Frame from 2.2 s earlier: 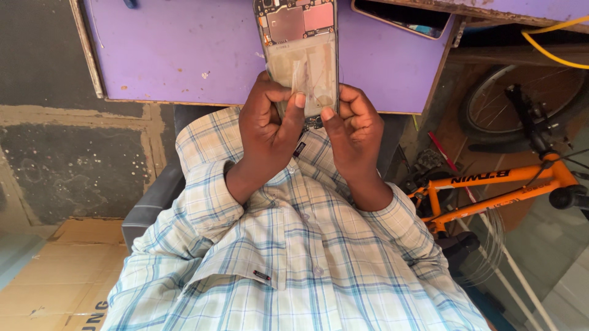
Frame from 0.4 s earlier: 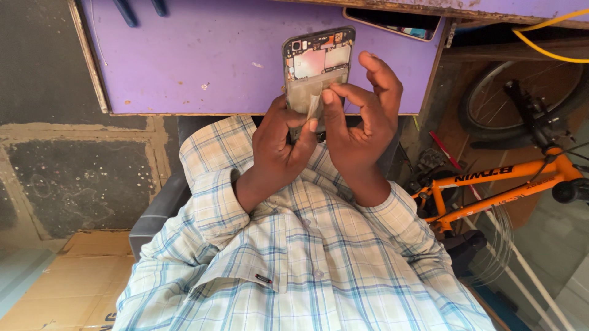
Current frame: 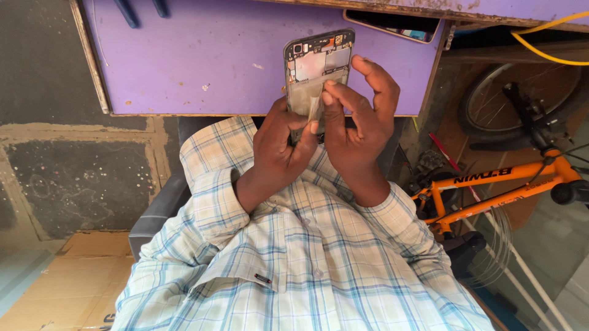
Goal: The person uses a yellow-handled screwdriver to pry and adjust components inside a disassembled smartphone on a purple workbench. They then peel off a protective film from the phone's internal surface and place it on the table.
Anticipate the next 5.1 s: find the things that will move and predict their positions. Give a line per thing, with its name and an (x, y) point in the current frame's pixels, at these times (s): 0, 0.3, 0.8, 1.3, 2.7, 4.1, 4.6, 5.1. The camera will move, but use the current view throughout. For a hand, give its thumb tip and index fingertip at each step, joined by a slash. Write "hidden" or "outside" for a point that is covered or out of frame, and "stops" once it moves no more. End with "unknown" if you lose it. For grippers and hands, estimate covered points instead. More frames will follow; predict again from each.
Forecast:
disassembled smartphone: (316, 84) (312, 80) (288, 66) (295, 65) (313, 85) (300, 74) (305, 78) (297, 71)
left hand: (315, 124)/(307, 118) (312, 123)/(304, 119) (294, 107)/(284, 109) (294, 106)/(285, 109) (303, 118)/(298, 121) (297, 110)/(290, 113) (299, 115)/(293, 116) (291, 106)/(287, 110)
right hand: (325, 97)/(329, 85) (324, 105)/(324, 83) (306, 145)/(304, 92) (306, 148)/(311, 100) (330, 96)/(339, 86) (326, 113)/(338, 93) (316, 110)/(331, 79) (305, 124)/(320, 91)

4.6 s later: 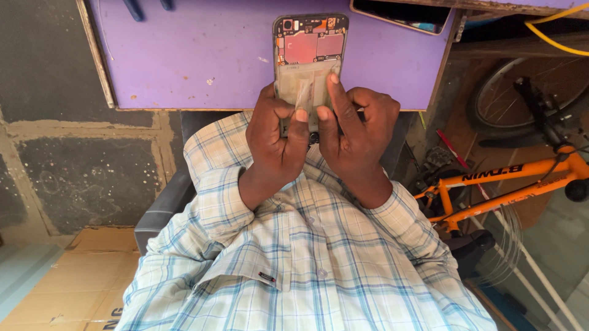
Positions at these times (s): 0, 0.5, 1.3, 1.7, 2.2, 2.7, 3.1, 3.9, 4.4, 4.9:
disassembled smartphone: (307, 75) (299, 68) (298, 64) (297, 64) (290, 56) (282, 54) (285, 57) (293, 56) (310, 62) (313, 68)
left hand: (301, 113)/(296, 114) (294, 104)/(289, 108) (293, 103)/(286, 108) (294, 102)/(286, 107) (285, 97)/(281, 103) (277, 91)/(273, 102) (280, 94)/(275, 104) (294, 94)/(287, 99) (309, 101)/(317, 97) (324, 101)/(322, 82)
right hand: (319, 107)/(334, 76) (308, 122)/(323, 88) (324, 103)/(333, 99) (321, 106)/(324, 96) (301, 124)/(315, 91) (312, 138)/(339, 103) (308, 134)/(324, 110) (312, 133)/(348, 92) (312, 118)/(348, 77) (330, 104)/(344, 77)

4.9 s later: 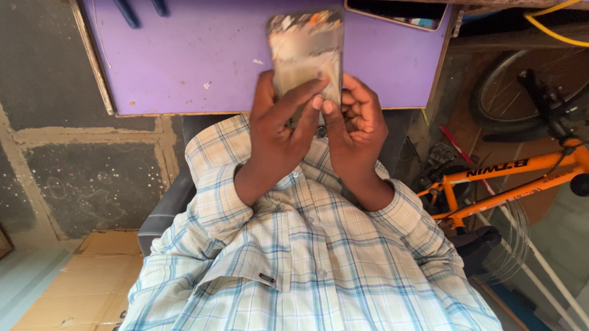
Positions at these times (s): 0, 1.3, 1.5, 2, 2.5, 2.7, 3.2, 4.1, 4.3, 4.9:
disassembled smartphone: (307, 68) (282, 89) (282, 90) (283, 87) (303, 87) (327, 65) (322, 54) outside outside outside
left hand: (319, 102)/(317, 82) (316, 95)/(310, 79) (315, 96)/(310, 83) (315, 93)/(309, 81) (328, 117)/(319, 88) (336, 118)/(329, 87) (330, 112)/(324, 92) (327, 51)/(332, 70) (330, 39)/(341, 55) (321, 26)/(327, 44)
right hand: (326, 104)/(340, 76) (330, 103)/(331, 106) (327, 107)/(329, 109) (329, 106)/(327, 103) (349, 97)/(338, 104) (365, 84)/(349, 81) (363, 86)/(344, 71) (383, 61)/(371, 46) (403, 47)/(399, 40) outside

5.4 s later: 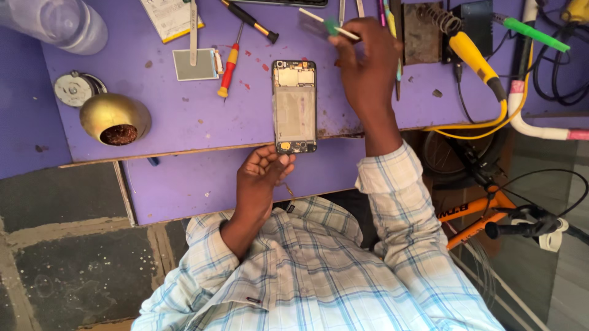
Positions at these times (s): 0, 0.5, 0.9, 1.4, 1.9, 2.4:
disassembled smartphone: (295, 107) (290, 125) stops
white phone battery with green tab: (327, 26) (315, 184) (283, 159) outside outside (344, 232)
left hand: (283, 158)/(281, 149) (291, 177)/(312, 181) (281, 183)/(287, 177) (302, 266)/(314, 233) (302, 258)/(313, 235) (245, 166)/(252, 162)
right hand: (334, 41)/(347, 33) (335, 194)/(345, 190) (314, 183)/(316, 154) (334, 300)/(345, 303) outside (373, 223)/(384, 201)

